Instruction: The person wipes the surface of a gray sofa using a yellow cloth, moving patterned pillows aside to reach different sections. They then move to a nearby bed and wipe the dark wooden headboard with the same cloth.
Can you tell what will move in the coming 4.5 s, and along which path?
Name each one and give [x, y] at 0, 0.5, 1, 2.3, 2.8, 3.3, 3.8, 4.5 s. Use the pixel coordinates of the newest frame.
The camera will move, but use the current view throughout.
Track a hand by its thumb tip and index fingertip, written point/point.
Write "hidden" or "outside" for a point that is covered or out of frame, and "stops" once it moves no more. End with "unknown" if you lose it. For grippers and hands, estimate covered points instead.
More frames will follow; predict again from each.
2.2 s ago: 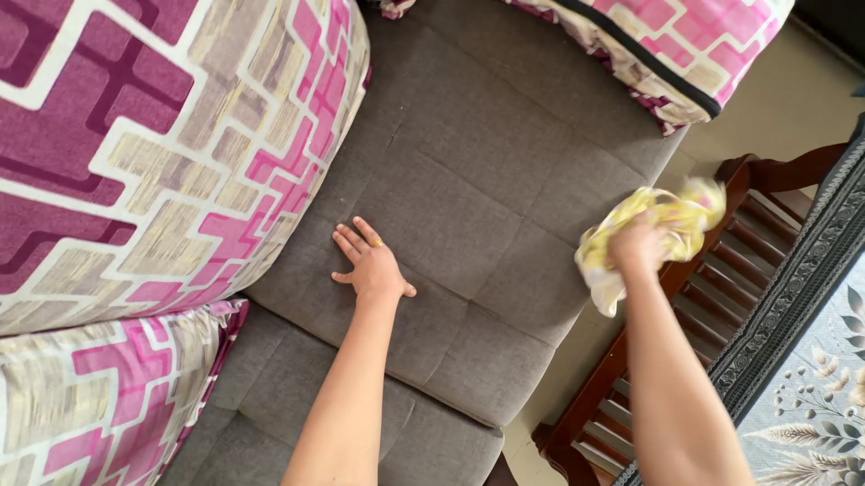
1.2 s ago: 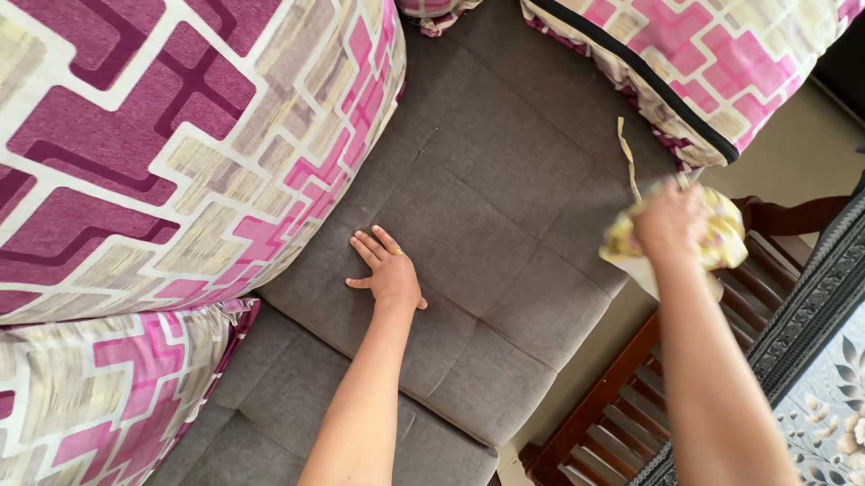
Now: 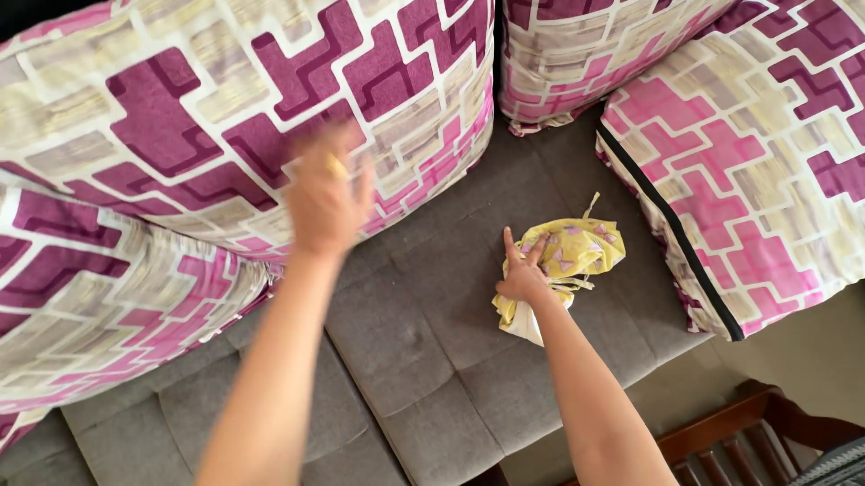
yellow and white cloth: [561, 267] [562, 269] [555, 304] [411, 219] [351, 203] [500, 155] [446, 152] [619, 426]
pink and purple patterned pillow: [270, 115] [301, 133] [443, 236] [335, 434] [283, 427] [283, 388] stops
left hand: [365, 159]/[351, 134] [339, 129]/[222, 65] [408, 328]/[405, 308] [332, 356]/[321, 340] [343, 294]/[322, 266] [370, 265]/[332, 236] [422, 265]/[382, 204] [402, 276]/[388, 230]
right hand: [501, 287]/[511, 226] [506, 288]/[511, 233] [549, 262]/[550, 248] [393, 277]/[369, 232] [347, 242]/[318, 227] [470, 166]/[484, 152] [426, 182]/[411, 150] [628, 406]/[639, 401]

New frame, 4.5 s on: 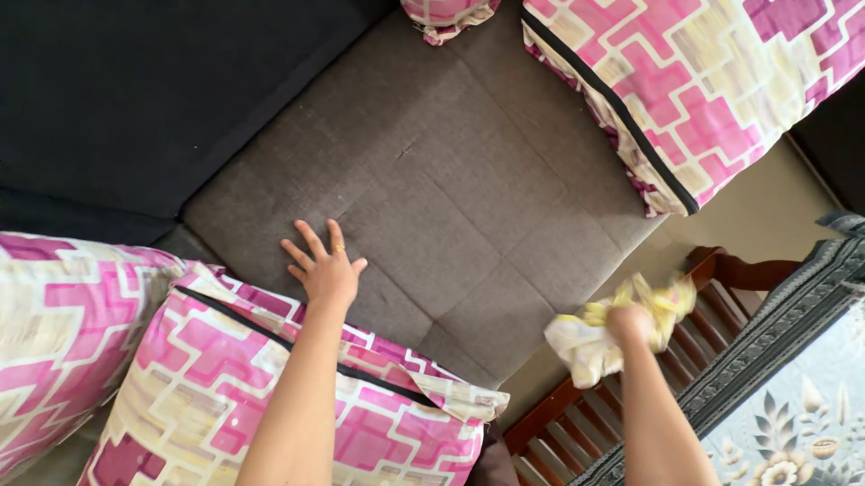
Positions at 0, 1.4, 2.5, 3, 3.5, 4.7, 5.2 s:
yellow and white cloth: [615, 328] [548, 186] [577, 152] stops
pink and purple patterned pillow: [284, 405] [307, 443] [325, 436] [356, 342] [374, 246] [401, 203] [452, 136]
left hand: [364, 261]/[330, 216] [229, 287]/[237, 288] [190, 324]/[206, 313] [137, 266]/[156, 242] [164, 247]/[134, 207] [326, 423]/[297, 401] [339, 315]/[350, 338]
right hand: [619, 307]/[627, 299] [531, 262]/[534, 227] [412, 405]/[429, 392] [422, 255]/[427, 255] [352, 91]/[344, 74] [606, 245]/[649, 163] outside

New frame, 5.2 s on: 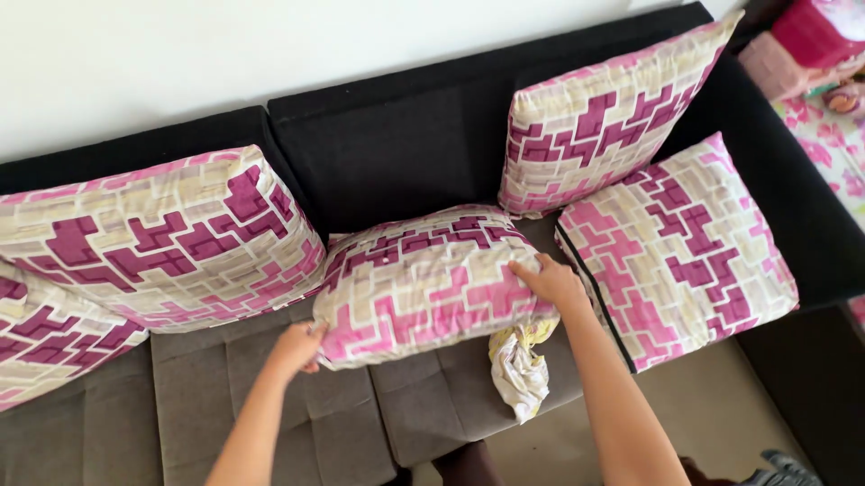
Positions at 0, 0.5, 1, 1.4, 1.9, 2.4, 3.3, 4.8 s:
yellow and white cloth: [522, 362] [522, 362] [522, 362] [522, 362] [510, 349] [499, 338] [532, 316] [638, 392]
pink and purple patterned pillow: [430, 286] [407, 172] [407, 155] [401, 166] [334, 204] stops
pink patterned pillow with black zipper: [676, 254] [676, 254] [676, 254] [676, 254] [676, 254] [676, 254] [676, 254] [640, 262]
left hand: [327, 323]/[326, 339] [350, 205]/[318, 166] [335, 195]/[304, 137] [334, 205]/[302, 156] [403, 296]/[413, 269] [433, 341]/[433, 310] [437, 351]/[433, 313] [593, 261]/[588, 261]
right hand: [512, 267]/[541, 254] [479, 170]/[481, 118] [465, 157]/[448, 97] [459, 167]/[446, 113] [498, 319]/[507, 287] [491, 337]/[501, 320] [527, 332]/[527, 314] [678, 363]/[691, 359]

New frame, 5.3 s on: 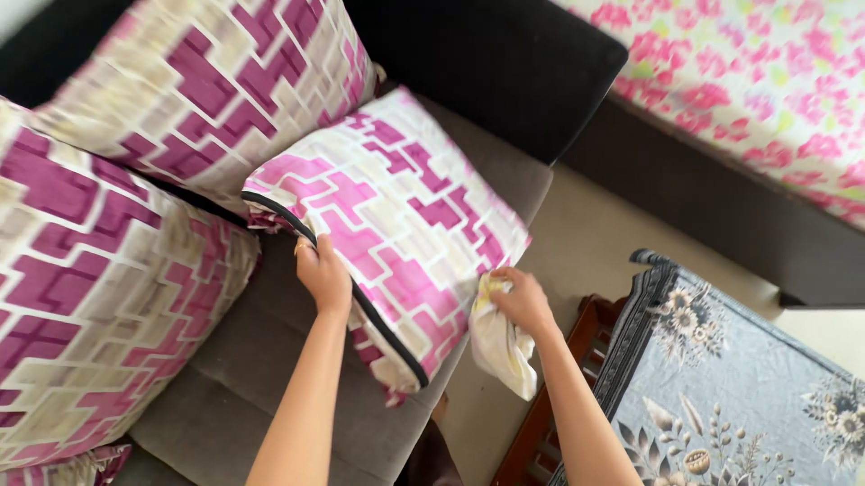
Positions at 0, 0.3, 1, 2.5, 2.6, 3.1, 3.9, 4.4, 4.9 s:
yellow and white cloth: [500, 335] [467, 404] [368, 379] [344, 218] [376, 220] [295, 262] [375, 210] [315, 192] [407, 213]
pink patterned pillow with black zipper: [389, 229] [294, 319] [124, 466] [139, 458] stops
left hand: [322, 233]/[325, 246] [198, 300]/[190, 317] outside [308, 336]/[290, 290] [305, 334]/[291, 289] [325, 321]/[297, 298] [317, 345]/[290, 295] [319, 345]/[291, 293] [324, 350]/[290, 296]
right hand: [495, 296]/[496, 275] [449, 348]/[439, 304] [361, 331]/[361, 300] [340, 238]/[332, 215] [367, 242]/[366, 212] [279, 308]/[271, 302] [367, 222]/[380, 201] [298, 223]/[289, 210] [384, 205]/[392, 196]

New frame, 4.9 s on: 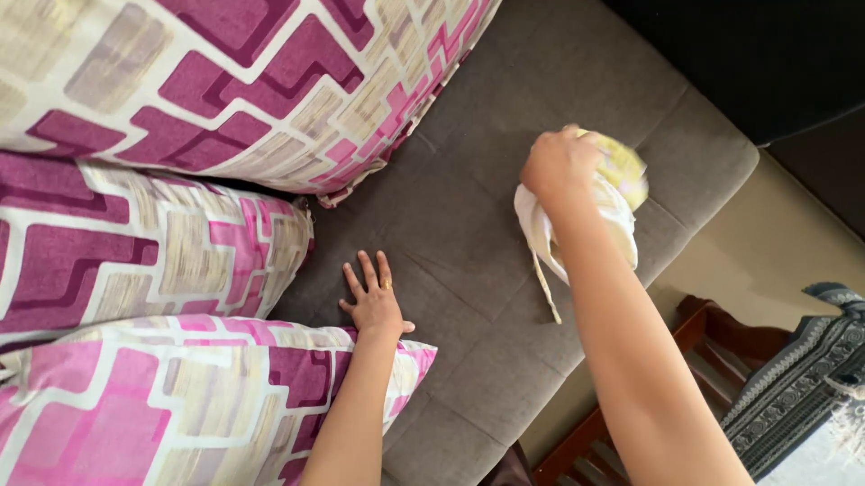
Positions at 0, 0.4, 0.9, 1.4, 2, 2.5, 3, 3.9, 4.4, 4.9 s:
yellow and white cloth: [592, 196] [449, 171] [752, 354] [416, 247] [681, 346] [637, 249] [603, 246] [433, 222] [704, 415] [643, 346]
left hand: [410, 328]/[380, 251] [415, 331]/[384, 252] [416, 339]/[384, 261] [409, 301]/[401, 266] [415, 336]/[406, 266] [413, 340]/[412, 261] [419, 346]/[419, 261] [453, 331]/[421, 256] [445, 323]/[406, 267] [610, 326]/[630, 312]
right hand: [539, 163]/[552, 151] [418, 228]/[398, 200] [774, 328]/[798, 301] [395, 315]/[388, 288] [648, 390]/[659, 368] [603, 291]/[600, 264] [581, 297]/[577, 281] [437, 276]/[432, 264] [691, 401]/[702, 381] [608, 352]/[653, 336]

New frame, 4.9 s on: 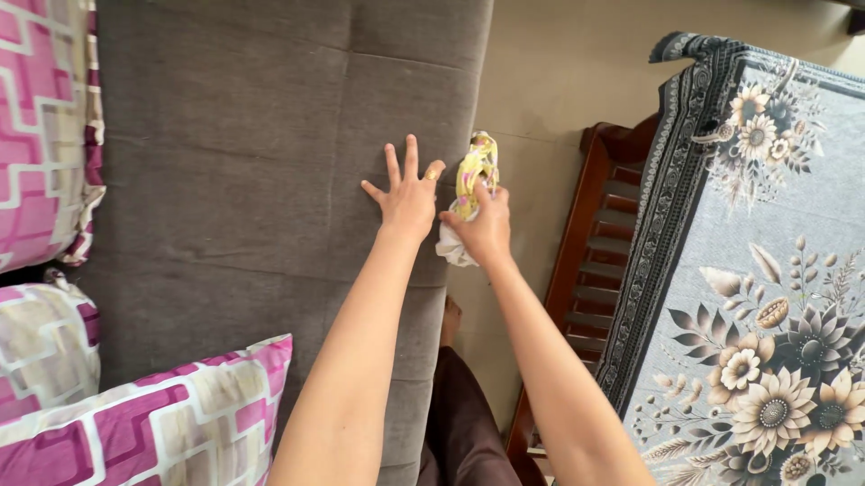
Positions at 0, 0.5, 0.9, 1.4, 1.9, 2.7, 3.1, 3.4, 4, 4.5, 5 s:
yellow and white cloth: [469, 193] [481, 183] [484, 184] [480, 183] [469, 180] [255, 80] [143, 243] [380, 52] [141, 221] [529, 68] outside
left hand: [425, 193]/[438, 169] [432, 196]/[435, 176] [436, 202]/[441, 172] [428, 193]/[435, 174] [288, 175]/[237, 152] [221, 225]/[199, 228] [283, 272]/[169, 279] [266, 274]/[172, 210] [279, 261]/[197, 233] [262, 210]/[161, 161] [260, 167]/[146, 97]
right hand: [441, 219]/[474, 179] [444, 223]/[477, 174] [446, 223]/[476, 174] [441, 222]/[473, 173] [437, 218]/[464, 170] [258, 158]/[244, 121] [207, 274]/[189, 261] [400, 125]/[395, 102] [200, 253]/[177, 249] [507, 81]/[528, 31] outside

